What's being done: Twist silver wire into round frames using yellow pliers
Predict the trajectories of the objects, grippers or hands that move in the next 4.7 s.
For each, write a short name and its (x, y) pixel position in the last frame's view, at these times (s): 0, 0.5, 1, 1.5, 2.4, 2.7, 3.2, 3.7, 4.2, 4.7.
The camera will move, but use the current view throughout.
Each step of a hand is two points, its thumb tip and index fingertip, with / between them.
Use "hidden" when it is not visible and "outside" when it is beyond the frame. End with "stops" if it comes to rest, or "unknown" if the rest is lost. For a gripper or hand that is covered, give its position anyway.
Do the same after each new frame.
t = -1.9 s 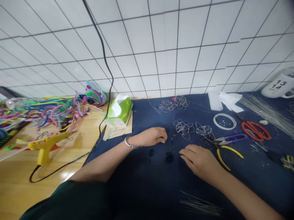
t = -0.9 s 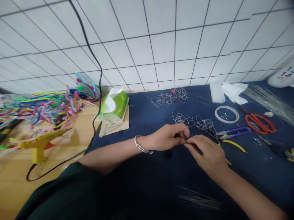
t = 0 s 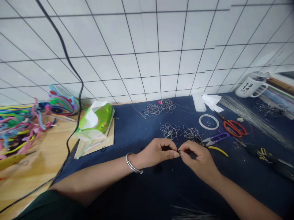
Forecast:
small black elastic band: (178, 151) (179, 147) (181, 145) (179, 147) (178, 150) (177, 147) (178, 135) (177, 146) (173, 141) (173, 143)
left hand: (179, 156)/(177, 154) (174, 149)/(173, 150) (170, 141)/(168, 142) (171, 137)/(170, 143) (178, 148)/(178, 150) (175, 148)/(175, 149) (164, 134)/(166, 134) (176, 147)/(175, 147) (170, 133)/(171, 136) (170, 134)/(170, 138)
right hand: (183, 153)/(182, 156) (188, 150)/(187, 153) (195, 149)/(192, 150) (185, 155)/(182, 156) (180, 152)/(181, 157) (187, 147)/(186, 150) (198, 140)/(201, 146) (182, 148)/(181, 149) (179, 150)/(178, 154) (179, 150)/(179, 153)

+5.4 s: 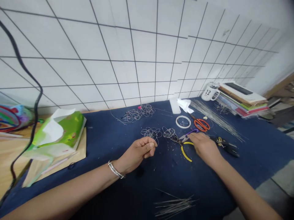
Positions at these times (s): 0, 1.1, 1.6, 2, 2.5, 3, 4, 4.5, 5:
purple thread snips: (189, 134) (164, 152) (164, 153) (168, 148) (162, 153) (162, 153) (164, 148) (162, 156) (159, 154)
small black elastic band: (156, 145) (157, 156) (158, 153) (158, 152) (153, 145) (153, 145) (159, 157) (156, 150) (150, 142)
left hand: (155, 144)/(157, 146) (156, 154)/(158, 139) (159, 156)/(160, 147) (158, 153)/(157, 155) (153, 146)/(153, 146) (151, 146)/(153, 146) (156, 155)/(158, 158) (156, 151)/(155, 152) (149, 142)/(149, 142)
right hand: (196, 143)/(187, 137) (160, 156)/(159, 157) (163, 153)/(162, 155) (165, 151)/(164, 150) (163, 155)/(164, 163) (163, 154)/(161, 162) (166, 151)/(162, 160) (169, 148)/(162, 160) (163, 155)/(162, 158)

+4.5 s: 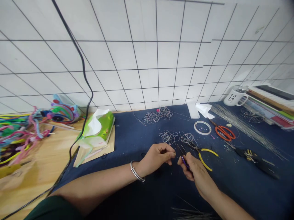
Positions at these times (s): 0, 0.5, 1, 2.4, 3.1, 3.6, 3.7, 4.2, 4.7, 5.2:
purple thread snips: (185, 160) (181, 158) (183, 160) (184, 166) (186, 165) (188, 167) (188, 167) (189, 164) (223, 154) (229, 158)
small black elastic band: (175, 154) (170, 145) (171, 147) (174, 152) (176, 158) (175, 156) (175, 156) (173, 152) (176, 159) (183, 161)
left hand: (175, 154)/(174, 156) (169, 145)/(169, 145) (170, 146)/(169, 147) (174, 153)/(173, 152) (173, 159)/(178, 160) (172, 157)/(174, 160) (171, 157)/(174, 160) (171, 152)/(171, 153) (177, 156)/(175, 158) (184, 159)/(183, 160)
right hand: (189, 153)/(181, 165) (183, 160)/(181, 163) (181, 163)/(183, 158) (186, 155)/(178, 171) (189, 155)/(181, 169) (193, 155)/(182, 168) (192, 156)/(182, 169) (191, 155)/(185, 167) (223, 159)/(225, 152) (183, 164)/(184, 165)

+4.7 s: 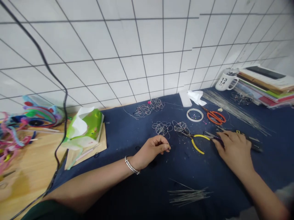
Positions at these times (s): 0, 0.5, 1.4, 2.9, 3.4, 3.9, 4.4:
small black elastic band: (169, 148) (176, 149) (173, 144) (175, 151) (175, 150) (157, 123) hidden
left hand: (169, 146)/(168, 147) (177, 147)/(176, 149) (172, 146)/(173, 145) (174, 151)/(175, 155) (173, 150)/(173, 153) (155, 124)/(160, 122) (157, 128)/(163, 125)
right hand: (215, 142)/(217, 136) (177, 152)/(178, 152) (184, 150)/(181, 152) (181, 155)/(175, 151) (182, 151)/(176, 151) (184, 126)/(184, 129) (184, 130)/(181, 130)

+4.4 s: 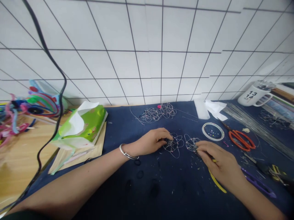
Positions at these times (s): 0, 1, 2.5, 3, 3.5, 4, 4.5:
large silver wire flower: (173, 144) (174, 143) (167, 146) (168, 146) (168, 147) (169, 145) (169, 144)
left hand: (166, 142)/(174, 140) (157, 139)/(166, 142) (153, 150)/(151, 151) (154, 150)/(153, 150) (151, 152)/(158, 153) (155, 149)/(163, 147) (160, 145)/(159, 140)
right hand: (202, 154)/(198, 152) (204, 157)/(199, 155) (203, 160)/(199, 155) (203, 159)/(199, 155) (203, 159)/(199, 154) (204, 160)/(198, 156) (189, 181)/(181, 182)

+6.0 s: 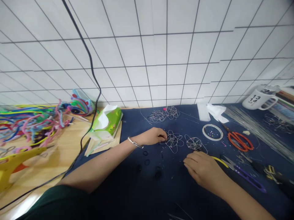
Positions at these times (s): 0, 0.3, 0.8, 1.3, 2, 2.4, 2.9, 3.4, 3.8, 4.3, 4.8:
large silver wire flower: (174, 141) (174, 140) (177, 142) (172, 135) (173, 141) (175, 143) (175, 142) (172, 143) (172, 145) stops
left hand: (165, 140)/(167, 142) (167, 140)/(166, 140) (171, 140)/(169, 139) (165, 136)/(163, 137) (168, 148)/(170, 149) (168, 146)/(170, 145) (166, 141)/(168, 140) (168, 145)/(167, 146) (167, 147)/(164, 145) (164, 148)/(167, 142) (165, 148)/(168, 143)
right hand: (188, 164)/(185, 164) (196, 159)/(192, 158) (218, 143)/(211, 141) (209, 145)/(204, 145) (174, 149)/(182, 140) (177, 151)/(179, 151) (177, 151)/(179, 154) (176, 153)/(177, 155) (172, 157)/(174, 158) (166, 157)/(176, 151) (167, 156)/(176, 148)

